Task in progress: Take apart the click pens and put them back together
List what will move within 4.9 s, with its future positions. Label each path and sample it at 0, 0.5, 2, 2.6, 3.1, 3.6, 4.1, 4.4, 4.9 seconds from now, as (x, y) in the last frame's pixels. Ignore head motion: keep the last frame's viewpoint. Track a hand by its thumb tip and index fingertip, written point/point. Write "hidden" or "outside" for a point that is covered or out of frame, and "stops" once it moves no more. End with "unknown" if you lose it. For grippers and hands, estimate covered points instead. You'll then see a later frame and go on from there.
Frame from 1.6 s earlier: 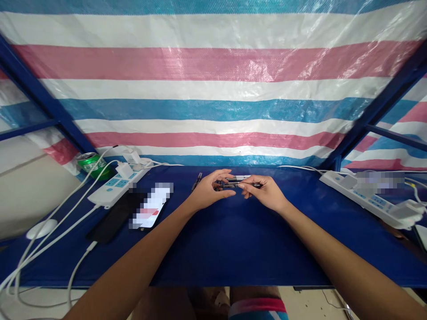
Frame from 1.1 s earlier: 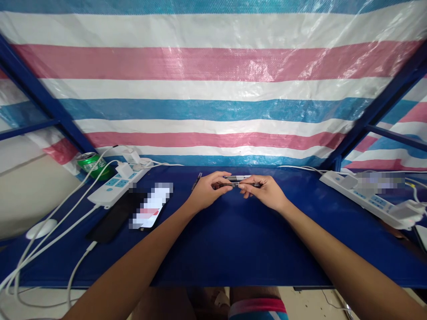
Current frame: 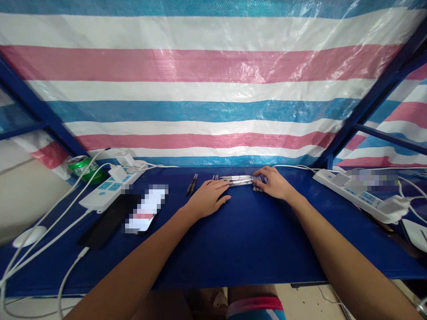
right hand: (255, 181)/(253, 177) (258, 183)/(254, 182) (246, 185)/(241, 179) (247, 183)/(242, 183) (249, 182)/(244, 182) (248, 184)/(245, 181) (246, 189)/(244, 188) (247, 179)/(243, 178) (246, 180)/(241, 181)

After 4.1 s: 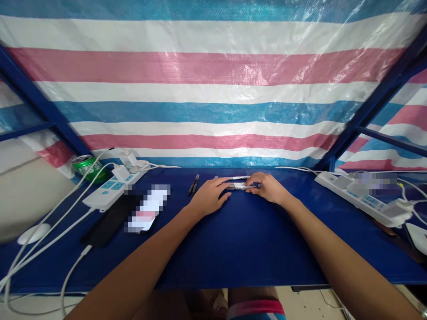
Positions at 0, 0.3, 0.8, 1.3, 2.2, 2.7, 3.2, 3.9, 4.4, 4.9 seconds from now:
black and clear click pen: hidden hidden hidden (216, 183) (217, 182) (227, 182) (230, 190) (234, 187) stops
left hand: (230, 194)/(233, 187) (228, 190)/(233, 186) (228, 190)/(234, 187) (217, 186)/(218, 183) (217, 190)/(213, 195) (224, 190)/(222, 192) (228, 197)/(226, 198) (227, 184)/(228, 186) (231, 191)/(230, 185) (231, 190)/(231, 180)
right hand: (247, 190)/(246, 188) (249, 180)/(245, 179) (248, 181)/(242, 182) (262, 175)/(259, 173) (273, 184)/(275, 180) (259, 176)/(254, 172) (249, 183)/(245, 182) (243, 190)/(237, 189) (239, 192)/(236, 192) (239, 192)/(236, 192)

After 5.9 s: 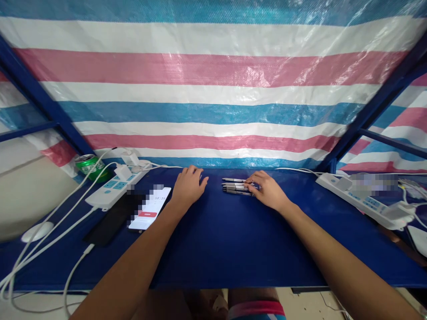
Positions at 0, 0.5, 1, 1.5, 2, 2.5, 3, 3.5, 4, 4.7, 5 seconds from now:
black and clear click pen: hidden (199, 182) (201, 175) (228, 183) (231, 185) (231, 189) (233, 188) (236, 193) (239, 197) stops
black and clear click pen: hidden hidden hidden hidden hidden hidden hidden (202, 179) (203, 179) (203, 177) (221, 182)
left hand: (207, 177)/(204, 173) (200, 183)/(197, 181) (203, 177)/(202, 178) (225, 189)/(230, 188) (227, 192)/(234, 186) (231, 193)/(229, 179) (227, 189)/(229, 182) (207, 178)/(207, 172) (202, 184)/(201, 185) (204, 178)/(207, 174) (220, 184)/(225, 182)
right hand: (247, 186)/(245, 186) (269, 183)/(269, 180) (267, 174)/(265, 172) (241, 188)/(235, 185) (238, 193)/(231, 187) (237, 191)/(234, 198) (239, 187)/(243, 200) (237, 196)/(237, 195) (265, 180)/(267, 179) (267, 175)/(264, 171) (244, 186)/(239, 181)

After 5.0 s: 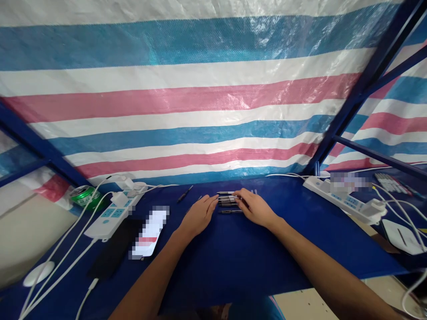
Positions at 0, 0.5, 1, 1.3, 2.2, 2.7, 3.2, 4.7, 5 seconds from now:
black and clear click pen: (217, 200) (226, 207) (226, 205) (227, 206) (228, 207) (229, 205) (230, 206) (235, 213) (237, 213)
black and clear click pen: (185, 194) (185, 194) (185, 194) (185, 194) (185, 194) (185, 194) (185, 194) (185, 194) (196, 194)
left hand: (216, 202)/(220, 198) (222, 214)/(234, 203) (226, 207)/(225, 199) (225, 205)/(224, 195) (227, 209)/(225, 194) (226, 209)/(227, 201) (225, 207)/(228, 203) (202, 196)/(200, 191) (194, 197)/(195, 193)
right hand: (239, 202)/(233, 197) (233, 212)/(227, 208) (231, 215)/(229, 212) (230, 216)/(227, 214) (231, 215)/(226, 213) (234, 211)/(228, 207) (234, 210)/(228, 206) (235, 214)/(236, 211) (255, 191)/(256, 190)

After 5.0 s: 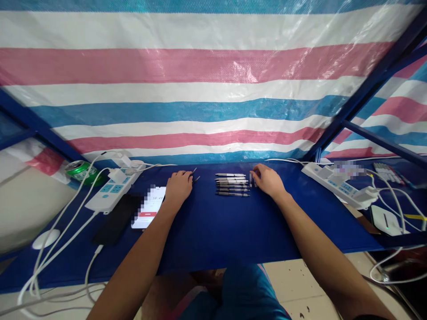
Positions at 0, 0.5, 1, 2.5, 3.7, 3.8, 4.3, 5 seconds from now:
black and clear click pen: (193, 173) (192, 171) (210, 179) (220, 186) (227, 196) (227, 197) (230, 199) (230, 199)
black and clear click pen: (196, 180) (196, 180) (196, 180) (196, 180) (196, 180) (196, 180) (198, 185) (206, 179)
left hand: (191, 177)/(192, 174) (189, 177)/(192, 170) (209, 181)/(216, 177) (220, 188)/(219, 176) (202, 184)/(201, 180) (201, 184)/(200, 182) (199, 179)/(195, 181) (203, 183)/(205, 183)
right hand: (252, 174)/(253, 174) (254, 176)/(256, 173) (257, 172)/(253, 170) (229, 187)/(228, 186) (232, 201)/(233, 198) (232, 197)/(234, 195) (251, 180)/(251, 177) (254, 174)/(252, 171)

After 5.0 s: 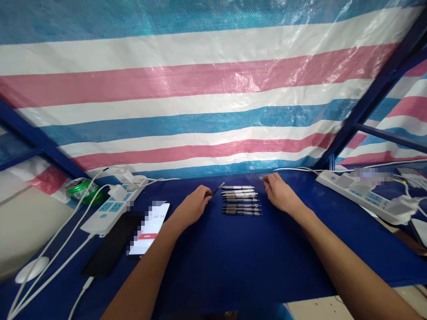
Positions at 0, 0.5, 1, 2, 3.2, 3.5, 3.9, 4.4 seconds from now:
black and clear click pen: (216, 191) (227, 199) (232, 204) (247, 199) (250, 199) (251, 199) (251, 197) (241, 192)
left hand: (209, 197)/(212, 197) (222, 202)/(228, 201) (227, 203)/(232, 198) (126, 237)/(117, 225) (125, 238)/(122, 225) (124, 240)/(123, 229) (189, 207)/(188, 195) (238, 191)/(237, 188)
right hand: (266, 185)/(262, 182) (243, 199)/(238, 199) (239, 207)/(232, 203) (244, 201)/(239, 199) (246, 200)/(242, 198) (247, 199)/(243, 197) (246, 199)/(241, 197) (252, 196)/(246, 191)

